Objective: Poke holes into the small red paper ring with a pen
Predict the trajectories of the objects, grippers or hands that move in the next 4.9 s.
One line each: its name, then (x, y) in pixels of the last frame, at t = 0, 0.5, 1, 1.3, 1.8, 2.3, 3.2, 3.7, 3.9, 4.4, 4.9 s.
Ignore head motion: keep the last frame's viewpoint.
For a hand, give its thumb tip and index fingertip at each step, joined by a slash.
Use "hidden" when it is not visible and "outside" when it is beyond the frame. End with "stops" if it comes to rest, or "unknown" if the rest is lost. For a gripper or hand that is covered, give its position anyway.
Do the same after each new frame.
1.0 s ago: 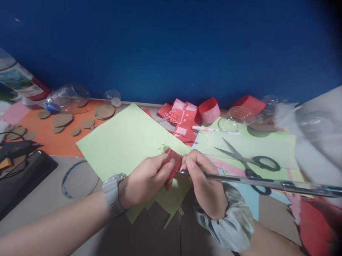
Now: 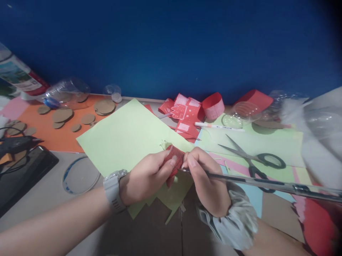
clear pen with black grip: (259, 183) (255, 186) (252, 190) (251, 198) (250, 198) (248, 202) (245, 206) (244, 211) (245, 207) (244, 205) (249, 193)
right hand: (189, 156)/(188, 171) (188, 158)/(187, 172) (190, 160)/(189, 173) (185, 163)/(186, 177) (187, 163)/(187, 175) (185, 165)/(185, 177) (183, 167)/(185, 180) (181, 168)/(186, 181) (183, 167)/(186, 179) (183, 167)/(187, 179) (202, 161)/(196, 172)

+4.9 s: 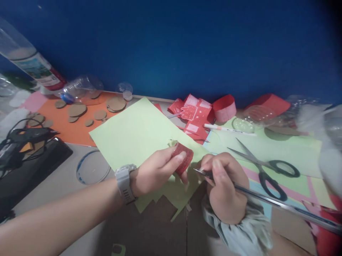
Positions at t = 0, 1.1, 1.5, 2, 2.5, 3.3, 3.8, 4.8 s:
clear pen with black grip: (262, 197) (280, 185) (280, 183) (287, 193) (288, 203) (286, 209) (279, 218) (269, 203)
left hand: (187, 153)/(185, 175) (189, 157)/(186, 174) (191, 157)/(183, 175) (190, 157)/(180, 176) (190, 157)/(182, 176) (190, 157)/(181, 177) (190, 158)/(181, 178) (181, 148)/(189, 176)
right hand: (212, 162)/(206, 173) (210, 151)/(201, 168) (203, 154)/(199, 170) (202, 155)/(198, 171) (201, 158)/(196, 172) (199, 159)/(195, 173) (194, 162)/(193, 177) (214, 146)/(210, 151)

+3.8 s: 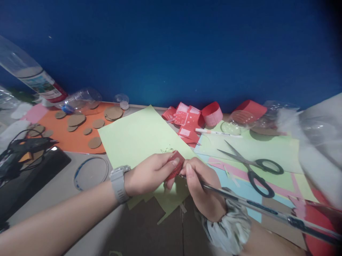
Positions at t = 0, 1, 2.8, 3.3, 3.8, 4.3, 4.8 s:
small red paper ring: (176, 163) (174, 157) (185, 156) (178, 153) (171, 161) (174, 144) (177, 150)
clear pen with black grip: (258, 208) (250, 195) (240, 187) (244, 197) (253, 201) (245, 179) (220, 178)
left hand: (181, 159)/(174, 179) (172, 150)/(181, 176) unknown
right hand: (185, 163)/(185, 178) (201, 147)/(199, 152) (197, 155)/(192, 167) (189, 152)/(186, 163) (184, 160)/(181, 173) (207, 139)/(193, 149) (189, 144)/(186, 147)

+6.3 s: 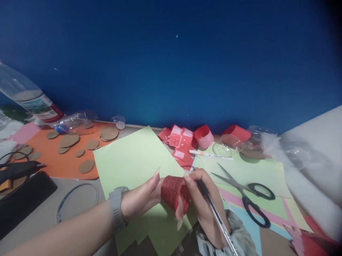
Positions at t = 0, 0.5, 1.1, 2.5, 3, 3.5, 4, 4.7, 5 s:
small red paper ring: (175, 193) (166, 173) (168, 176) (174, 185) stops
clear pen with black grip: (215, 213) (232, 216) (232, 219) (254, 219) (247, 210) (250, 215) (255, 221) (255, 232) (254, 233)
left hand: (171, 170)/(187, 215) (174, 171)/(179, 184) (171, 170)/(181, 192) (179, 179)/(176, 202) (178, 180)/(175, 200) (179, 180)/(174, 201) stops
right hand: (186, 174)/(188, 185) (207, 175)/(197, 173) (201, 178)/(191, 186) (190, 182)/(185, 197) (191, 176)/(187, 194) (189, 177)/(186, 195) (187, 178)/(184, 195) (184, 181)/(182, 201) (185, 182)/(182, 201)

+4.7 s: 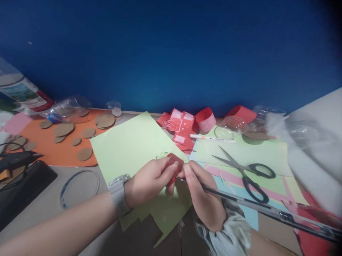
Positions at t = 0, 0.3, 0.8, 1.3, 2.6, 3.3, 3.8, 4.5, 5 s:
small red paper ring: (174, 166) (175, 167) (175, 167) (175, 166) (169, 155) (174, 166) stops
left hand: (179, 163)/(173, 186) (179, 163)/(173, 185) (179, 163)/(174, 185) (179, 163)/(174, 184) (175, 158)/(185, 168) (176, 159)/(173, 183) (176, 159)/(173, 181) (176, 159)/(173, 181) (177, 159)/(172, 183)
right hand: (185, 164)/(183, 182) (185, 164)/(182, 182) (183, 166)/(182, 186) (184, 165)/(181, 185) (210, 161)/(201, 170) (190, 161)/(189, 178) (187, 162)/(188, 179) (186, 162)/(185, 179) (184, 164)/(184, 181)

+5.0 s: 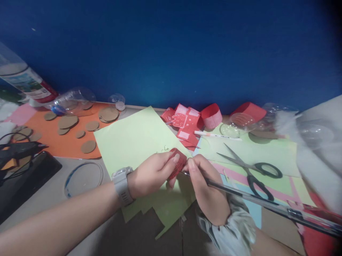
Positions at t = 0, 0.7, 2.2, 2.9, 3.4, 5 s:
clear pen with black grip: (261, 202) (258, 206) (251, 211) (248, 214) (249, 211) (251, 199)
left hand: (181, 154)/(175, 178) (180, 155)/(176, 178) (181, 155)/(176, 177) (181, 155)/(176, 177) (180, 155)/(176, 177) (182, 158)/(181, 175)
right hand: (189, 159)/(188, 176) (189, 161)/(187, 177) (185, 164)/(187, 182) (183, 166)/(183, 184) (185, 164)/(185, 183) (195, 161)/(193, 175)

